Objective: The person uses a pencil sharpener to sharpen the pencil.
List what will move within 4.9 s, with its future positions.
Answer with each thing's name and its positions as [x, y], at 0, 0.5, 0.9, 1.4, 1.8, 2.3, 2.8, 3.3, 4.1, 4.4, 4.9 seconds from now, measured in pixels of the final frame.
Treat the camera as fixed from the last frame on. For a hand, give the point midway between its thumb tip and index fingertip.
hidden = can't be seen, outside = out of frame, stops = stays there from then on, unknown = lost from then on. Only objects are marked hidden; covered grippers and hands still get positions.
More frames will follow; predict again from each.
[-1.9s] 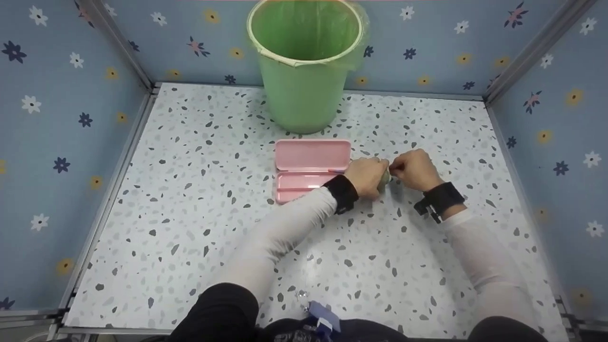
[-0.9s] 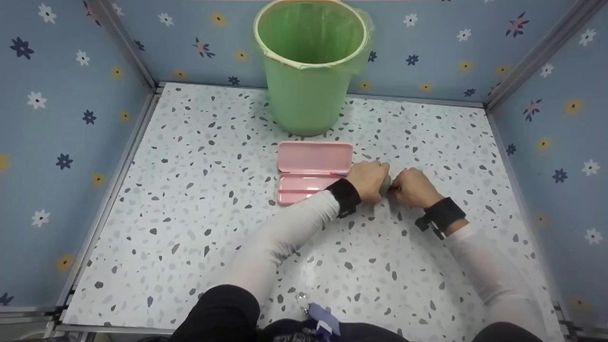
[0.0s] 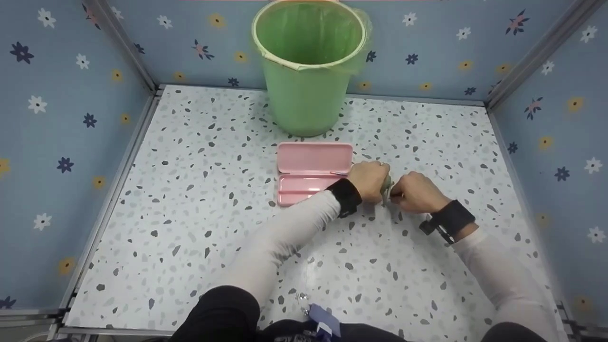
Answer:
right hand: [386, 198] [387, 195] [389, 188] [391, 177] [392, 170] [389, 167] [385, 173] [384, 183] [386, 194] stops

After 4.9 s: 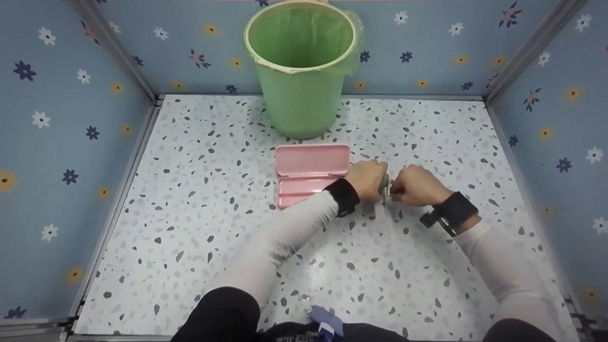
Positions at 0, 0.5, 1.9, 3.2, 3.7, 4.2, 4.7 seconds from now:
right hand: [386, 193] [387, 185] [384, 170] [384, 189] [383, 195] [386, 186] [387, 178]

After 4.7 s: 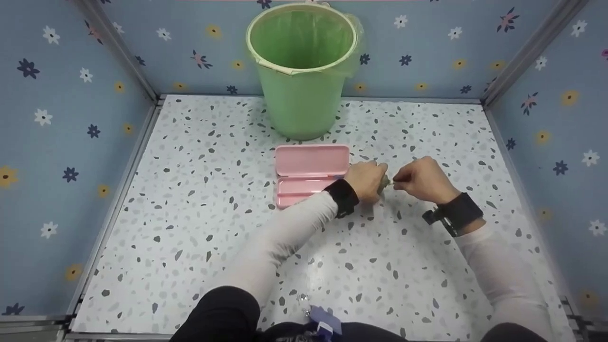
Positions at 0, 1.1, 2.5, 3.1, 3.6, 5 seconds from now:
green hand-crank pencil sharpener: [382, 181] [383, 181] [367, 178] stops
purple pencil: [335, 176] [335, 176] hidden hidden hidden [351, 179]
left hand: [371, 182] [372, 182] [347, 173] [347, 176] [344, 180] [339, 178]
right hand: [386, 179] [386, 176] [356, 175] [348, 177] stops

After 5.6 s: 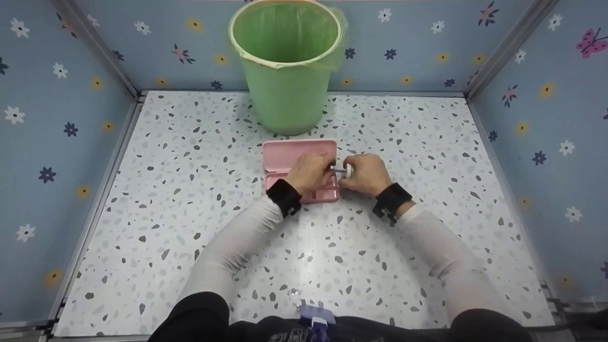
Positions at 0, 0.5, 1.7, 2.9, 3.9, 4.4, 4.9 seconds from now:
purple pencil: [333, 170] [335, 172] [300, 162] [292, 160] [299, 180] stops
left hand: [326, 166] [325, 169] [293, 163] [287, 161] [290, 179] [286, 179] [299, 174]

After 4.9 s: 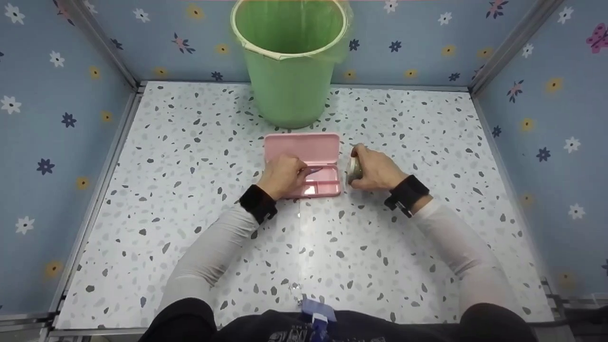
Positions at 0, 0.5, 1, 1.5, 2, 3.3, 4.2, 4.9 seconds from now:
green hand-crank pencil sharpener: [356, 168] [357, 158] [352, 138] [335, 137] [315, 137] [323, 149] [305, 143] [310, 149]
purple pencil: [306, 173] [299, 175] [288, 178] [288, 178] [288, 178] [288, 178] [288, 178] hidden
clear plastic shavings drawer: hidden hidden hidden hidden hidden [342, 153] [335, 150] [356, 90]
left hand: [301, 168] [323, 162] [336, 151] [331, 144] [315, 136] [323, 152] [305, 146] [308, 152]
right hand: [345, 166] [347, 153] [342, 129] [326, 137] [323, 141] [324, 156] [336, 148] [359, 88]

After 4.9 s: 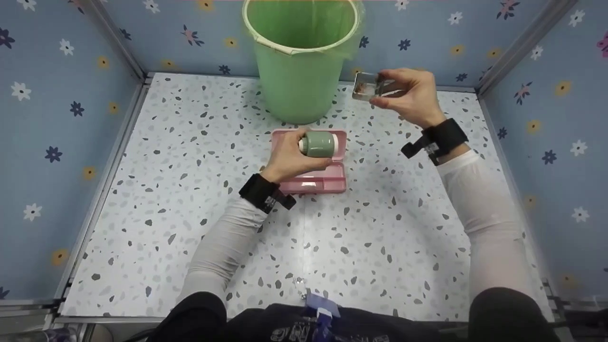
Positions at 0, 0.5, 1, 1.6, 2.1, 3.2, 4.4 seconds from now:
clear plastic shavings drawer: [368, 86] [366, 36] [355, 9] [336, 15] [334, 17] [326, 10] [327, 9]
right hand: [370, 85] [368, 36] outside [330, 9] [328, 9] [314, 14] [316, 11]

